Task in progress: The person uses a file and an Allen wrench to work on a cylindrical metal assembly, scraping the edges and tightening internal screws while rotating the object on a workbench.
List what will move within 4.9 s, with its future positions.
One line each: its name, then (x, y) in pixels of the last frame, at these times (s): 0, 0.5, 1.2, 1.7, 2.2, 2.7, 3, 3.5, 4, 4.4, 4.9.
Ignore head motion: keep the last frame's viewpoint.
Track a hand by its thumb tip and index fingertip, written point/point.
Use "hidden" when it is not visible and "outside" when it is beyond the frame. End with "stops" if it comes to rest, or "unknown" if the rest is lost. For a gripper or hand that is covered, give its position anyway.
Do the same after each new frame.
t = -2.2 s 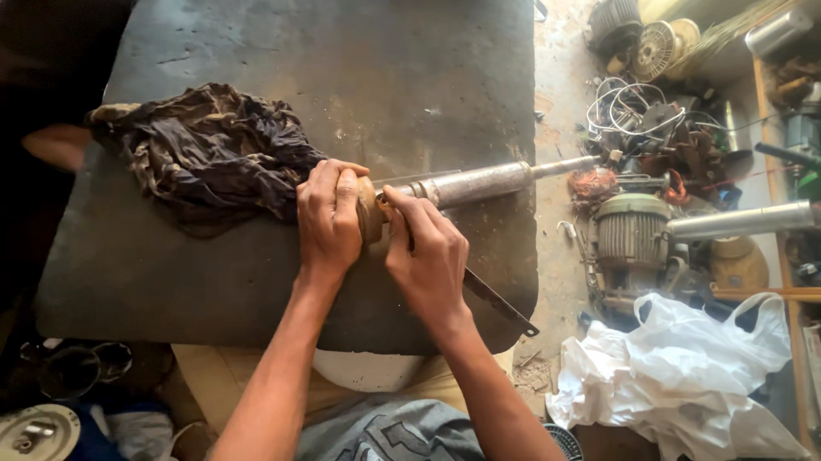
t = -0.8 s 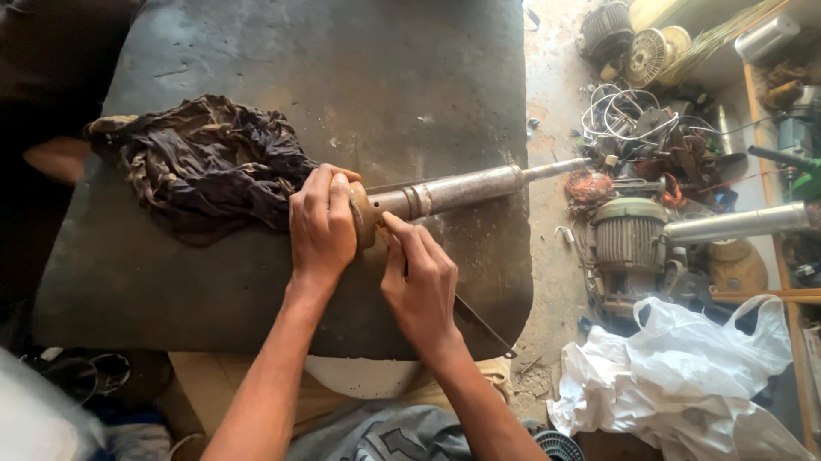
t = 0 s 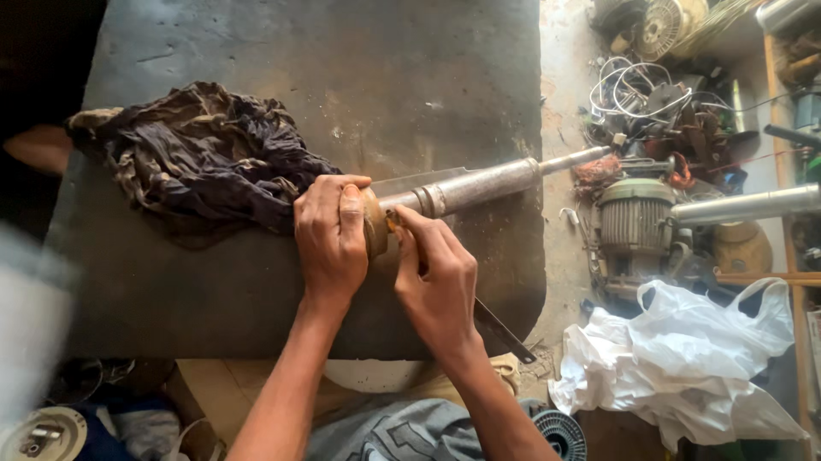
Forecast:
hacksaw blade with orange end: (478, 307) (475, 313) (474, 322) (466, 316) (471, 335) (473, 340) (474, 345) (463, 322) (473, 339) (472, 339) (463, 324)
left hand: (349, 190)/(364, 186) (352, 192)/(365, 189) (363, 204)/(368, 192) (366, 207)/(367, 196) (367, 211)/(369, 201) (365, 214)/(366, 204) stops
right hand: (404, 231)/(398, 204) (396, 226)/(394, 203) (399, 234)/(396, 210) (393, 227)/(395, 205) (395, 241)/(395, 217) (396, 244)/(395, 221) (397, 251)/(397, 225) (392, 233)/(389, 210) (401, 246)/(398, 219) (395, 237)/(387, 214) (386, 227)/(381, 207)

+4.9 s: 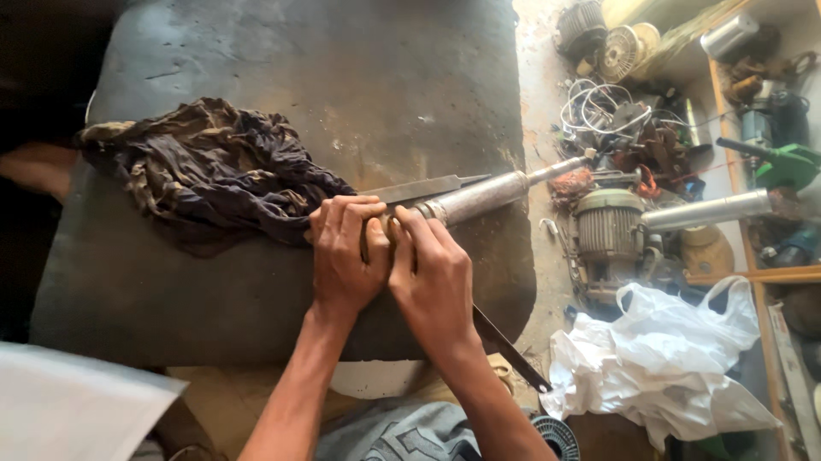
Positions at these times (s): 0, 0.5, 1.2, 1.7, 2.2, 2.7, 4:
hacksaw blade with orange end: (478, 318) (483, 340) (490, 331) (491, 327) (492, 328) (498, 311) (488, 305)
left hand: (376, 223)/(377, 211) (374, 223)/(377, 213) (373, 218)/(376, 208) (372, 217)/(376, 208) (374, 215)/(379, 205) (367, 209)/(372, 204) (362, 204)/(367, 200)
right hand: (403, 233)/(398, 214) (404, 249)/(399, 225) (416, 247)/(408, 225) (415, 252)/(408, 227) (419, 252)/(414, 230) (417, 249)/(409, 226) (411, 237)/(404, 212)

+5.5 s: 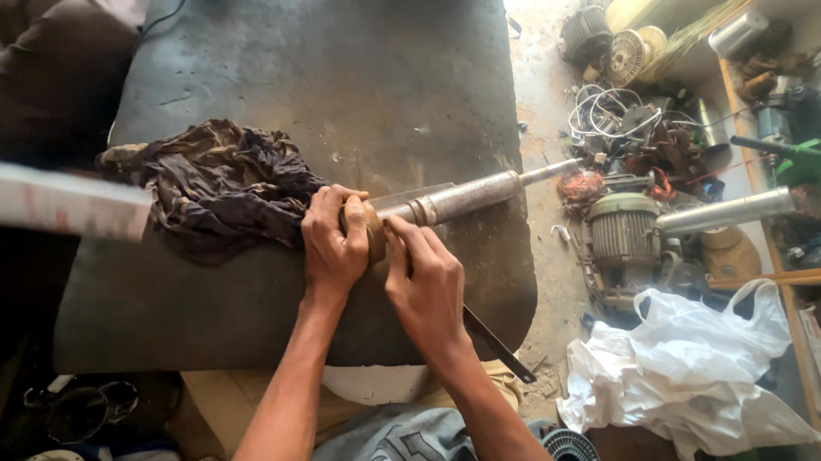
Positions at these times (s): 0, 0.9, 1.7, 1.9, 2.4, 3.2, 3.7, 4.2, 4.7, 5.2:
hacksaw blade with orange end: (468, 315) (460, 309) (475, 352) (485, 357) (465, 279) (525, 238) (518, 239) (519, 232) (517, 232) (514, 227)
dark dirty rag: (223, 188) (223, 188) (223, 188) (223, 188) (223, 188) (348, 226) (324, 220) (344, 194) (336, 208) (331, 187)
left hand: (352, 199)/(358, 197) (353, 201)/(359, 199) (355, 210)/(361, 202) (355, 212)/(361, 204) (345, 204)/(346, 186) (420, 220)/(398, 192) (367, 164)/(345, 163) (424, 193)/(385, 150) (405, 209)/(380, 183) (384, 150)/(355, 154)
right hand: (395, 236)/(391, 215) (394, 230)/(391, 210) (405, 260)/(402, 240) (414, 254)/(414, 229) (448, 259)/(452, 235) (462, 139)/(459, 123) stops

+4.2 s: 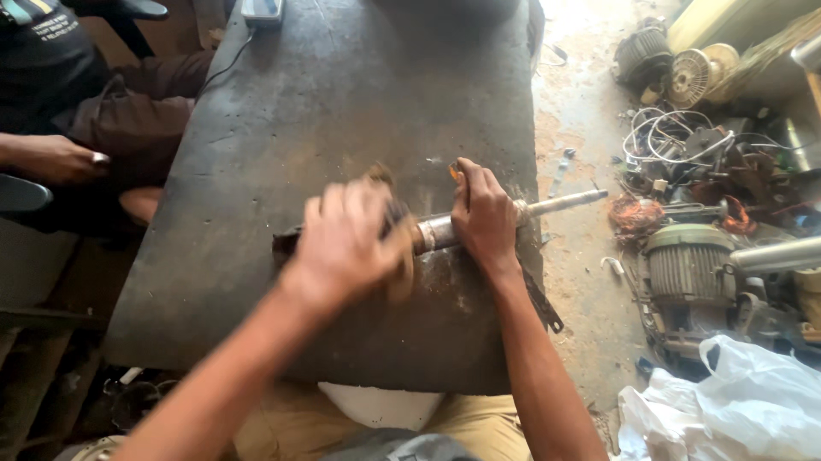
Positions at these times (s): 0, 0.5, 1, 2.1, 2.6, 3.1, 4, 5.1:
cylindrical metal shaft assembly: (448, 230) (449, 232) (444, 237) (443, 236) (445, 229) (448, 227) (465, 234) (455, 243)
hacksaw blade with orange end: (525, 275) (523, 275) (519, 270) (519, 275) (528, 277) hidden hidden (532, 296)
dark dirty rag: (346, 233) (345, 245) (344, 225) (348, 195) (369, 247) (352, 220) (377, 214) (362, 236)
left hand: (414, 234)/(380, 194) (403, 248)/(382, 223) (384, 193)/(362, 196) (364, 198)/(345, 165) (397, 301)/(392, 231) (446, 182)/(456, 166) (418, 196)/(410, 184) (405, 241)/(384, 223)

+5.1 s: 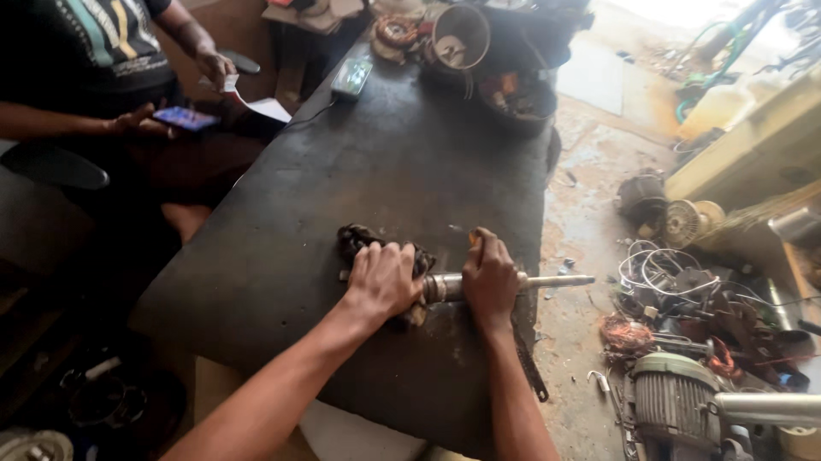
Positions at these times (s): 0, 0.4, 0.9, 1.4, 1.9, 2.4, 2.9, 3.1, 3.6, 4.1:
cylindrical metal shaft assembly: (462, 286) (458, 287) (459, 293) (458, 300) (457, 307) (458, 298) (453, 295) stops
hacksaw blade with orange end: (520, 346) (519, 342) (523, 345) (526, 365) (519, 353) (471, 377) (415, 406) (411, 406) (403, 407) (397, 411)
dark dirty rag: (382, 264) (391, 259) (395, 206) (367, 197) stops
left hand: (420, 274)/(405, 256) (405, 242)/(394, 237) (410, 210)/(402, 174) (398, 337)/(372, 277) (409, 337)/(385, 278) (403, 329)/(387, 265) (395, 333)/(380, 276) stops
right hand: (480, 242)/(479, 231) (483, 242)/(484, 230) (483, 250)/(482, 236) (470, 257)/(478, 246) (468, 276)/(479, 258) (450, 297)/(452, 266) (398, 319)/(404, 298) (395, 316)/(401, 297) (393, 312)/(399, 296) (390, 309)/(395, 291)

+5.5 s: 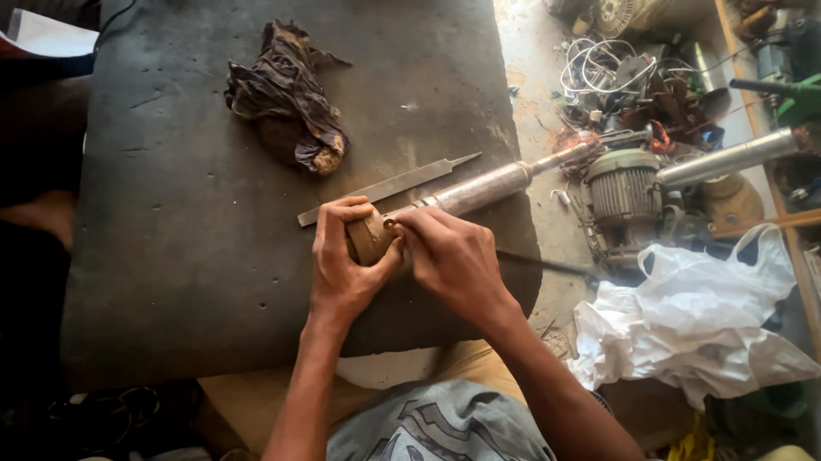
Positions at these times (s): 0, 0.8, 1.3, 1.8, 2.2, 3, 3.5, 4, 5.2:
hacksaw blade with orange end: (505, 255) (503, 270) (503, 281) (502, 277) (504, 276) (505, 281) (506, 287) (500, 278) (515, 289)
left hand: (401, 240)/(364, 209) (401, 244)/(366, 209) (402, 251)/(367, 210) (402, 255)/(368, 212) (403, 263)/(370, 215) (408, 271)/(372, 215) stops
right hand: (405, 231)/(400, 217) (402, 230)/(399, 222) (406, 237)/(404, 229) (408, 236)/(401, 223) (408, 236)/(403, 223) (409, 236)/(406, 224) (409, 243)/(406, 232) (405, 238)/(403, 226) (415, 245)/(408, 232)

